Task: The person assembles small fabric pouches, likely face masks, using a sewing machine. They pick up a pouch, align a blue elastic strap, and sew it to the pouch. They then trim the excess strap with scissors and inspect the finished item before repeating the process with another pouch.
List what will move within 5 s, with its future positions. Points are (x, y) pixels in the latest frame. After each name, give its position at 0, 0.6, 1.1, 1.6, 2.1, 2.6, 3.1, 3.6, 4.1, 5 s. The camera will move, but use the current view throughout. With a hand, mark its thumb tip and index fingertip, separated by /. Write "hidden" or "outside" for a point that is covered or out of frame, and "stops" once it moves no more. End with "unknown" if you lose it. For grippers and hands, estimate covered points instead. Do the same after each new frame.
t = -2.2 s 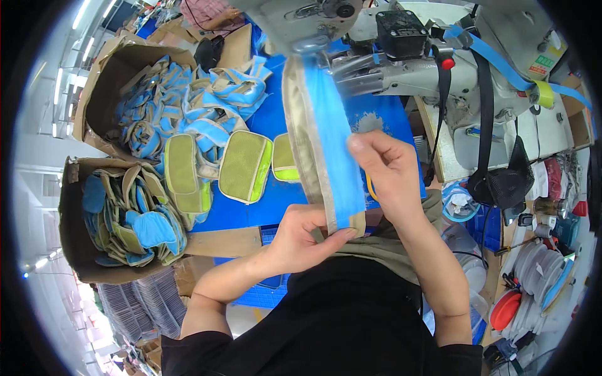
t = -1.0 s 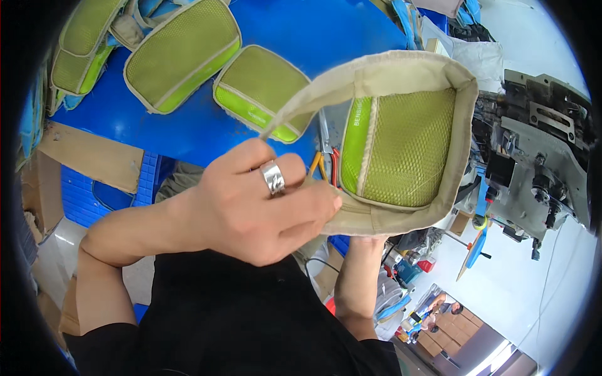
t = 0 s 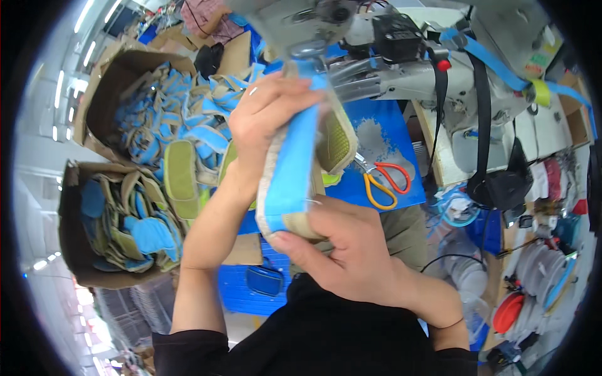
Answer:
blue and beige pouch with green mesh lining: (301, 155) (319, 116) (319, 110) (323, 110) (301, 135) (304, 117) (320, 109) (305, 113) (304, 112) (329, 124)
left hand: (318, 112)/(318, 97) (327, 147)/(328, 122) (331, 153)/(344, 131) (325, 118)/(333, 97) (306, 105)/(302, 86) (310, 103)/(302, 88) (327, 128)/(334, 113) (311, 101)/(309, 84) (313, 107)/(313, 86) (314, 116)/(331, 102)
right hand: (281, 243)/(292, 231) (339, 146)/(336, 129) (345, 156)/(345, 138) (337, 117)/(333, 101) (306, 173)/(311, 180) (317, 115)/(326, 109) (331, 128)/(338, 120) (323, 103)/(332, 93) (321, 109)/(334, 103) (333, 110)/(335, 98)

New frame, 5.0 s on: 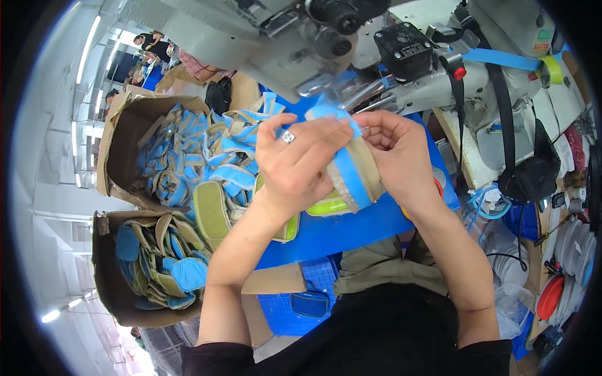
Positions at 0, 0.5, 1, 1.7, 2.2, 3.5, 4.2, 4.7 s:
blue and beige pouch with green mesh lining: (348, 155) (336, 161) (329, 170) (339, 157) (317, 145) (341, 156) (334, 148) (337, 143)
left hand: (332, 150)/(345, 134) (344, 162)/(331, 149) (343, 177)/(337, 151) (344, 172)/(345, 144) (321, 137)/(320, 120) (340, 155)/(340, 134) (331, 161)/(327, 139) (342, 160)/(333, 155)
right hand: (349, 139)/(349, 125) (348, 171)/(347, 154) (348, 175)/(345, 155) (353, 154)/(349, 135) (347, 149)/(344, 129) (351, 148)/(348, 133) (365, 147)/(359, 150) (346, 148)/(354, 135)

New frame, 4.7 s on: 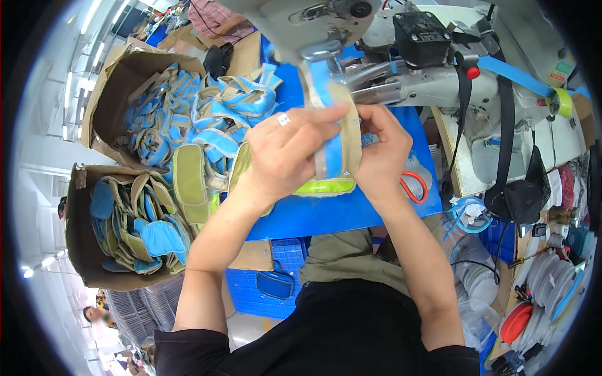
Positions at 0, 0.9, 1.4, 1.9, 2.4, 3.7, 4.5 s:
blue and beige pouch with green mesh lining: (331, 120) (324, 121) (326, 122) (331, 141) (335, 144) (336, 135) (329, 114)
left hand: (334, 139)/(326, 131) (333, 93)/(335, 89) (341, 104)/(338, 91) (351, 104)/(338, 79) (356, 100)/(336, 71) (360, 144)/(360, 139) (352, 97)/(345, 87)
right hand: (340, 128)/(350, 117) (339, 117)/(348, 107) (337, 127)/(349, 110) (352, 122)/(350, 113) (360, 131)/(355, 121) (365, 180)/(366, 168) (350, 121)/(348, 110)

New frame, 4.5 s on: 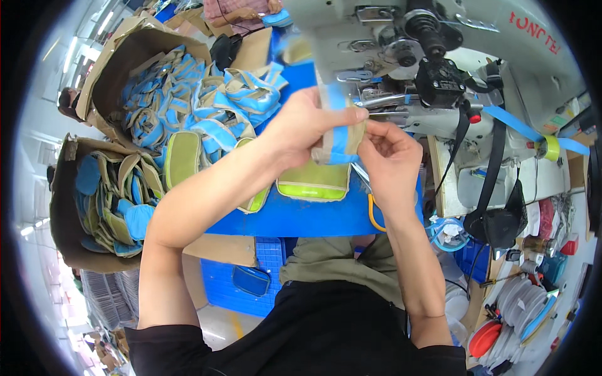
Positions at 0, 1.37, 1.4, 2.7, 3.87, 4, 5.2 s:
blue and beige pouch with green mesh lining: (339, 127) (336, 125) (334, 123) (343, 130) (336, 125) (336, 124) (326, 120)
left hand: (364, 116)/(357, 105) (354, 123)/(350, 103) (353, 124)/(349, 103) (360, 123)/(357, 104) (350, 122)/(353, 119) (357, 126)/(354, 119) (330, 111)/(343, 112)
right hand: (356, 137)/(356, 125) (353, 134)/(358, 121) (353, 133)/(359, 120) (361, 151)/(361, 132) (358, 149)/(358, 138) (357, 151)/(359, 141) (356, 154)/(363, 145)

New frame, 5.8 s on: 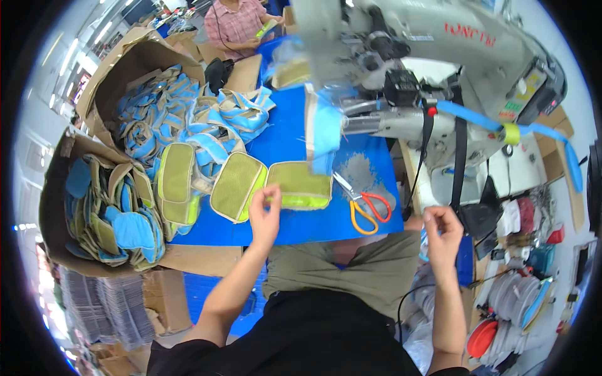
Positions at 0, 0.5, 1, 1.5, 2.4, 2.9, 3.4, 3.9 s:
blue and beige pouch with green mesh lining: (324, 127) (324, 127) (330, 126) (337, 128) (302, 112) (284, 163) (279, 204) (309, 202)
scissors with red and yellow handles: (358, 200) (344, 208) (367, 213) (366, 228) (353, 168) (346, 191) (361, 205) (341, 181)
left hand: (279, 194)/(277, 192) (292, 213)/(287, 205) (317, 101)/(331, 115) (334, 106)/(342, 107) (317, 128)/(319, 118) (274, 173)/(280, 161) (219, 185)/(237, 173) (262, 210)/(289, 187)
right hand: (426, 216)/(427, 215) (367, 229)/(370, 217) (372, 234)/(382, 206) (368, 263)/(377, 221) (352, 193)/(355, 167) (334, 213)/(340, 185) (371, 220)/(376, 198) (347, 226)/(348, 203)

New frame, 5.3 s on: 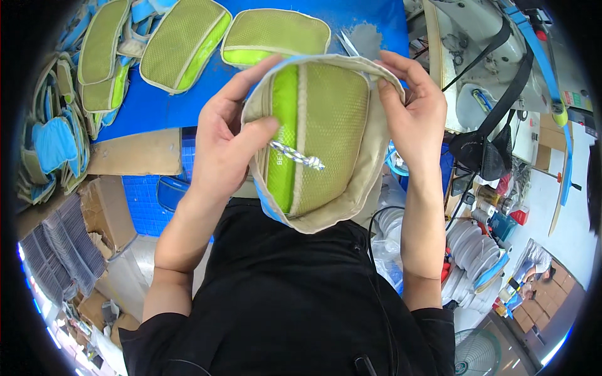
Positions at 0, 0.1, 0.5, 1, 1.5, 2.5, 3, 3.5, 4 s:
blue and beige pouch with green mesh lining: (320, 141) (321, 138) (313, 134) (330, 102) (299, 92) (309, 103) (305, 94) (305, 99) (303, 89)
left hand: (275, 120)/(276, 59) (269, 119)/(274, 58) (243, 84)/(280, 64) (259, 119)/(275, 82) (195, 82)/(230, 40) (220, 114)/(223, 28) (211, 83)/(221, 23) (252, 88)/(261, 73) (296, 106)/(303, 84)
right hand: (382, 81)/(384, 57) (385, 82)/(384, 56) (394, 88)/(390, 56) (430, 71)/(407, 49) (409, 116)/(407, 77) (424, 121)/(396, 90) (431, 131)/(397, 90) (370, 120)/(369, 76) (345, 123)/(341, 88)

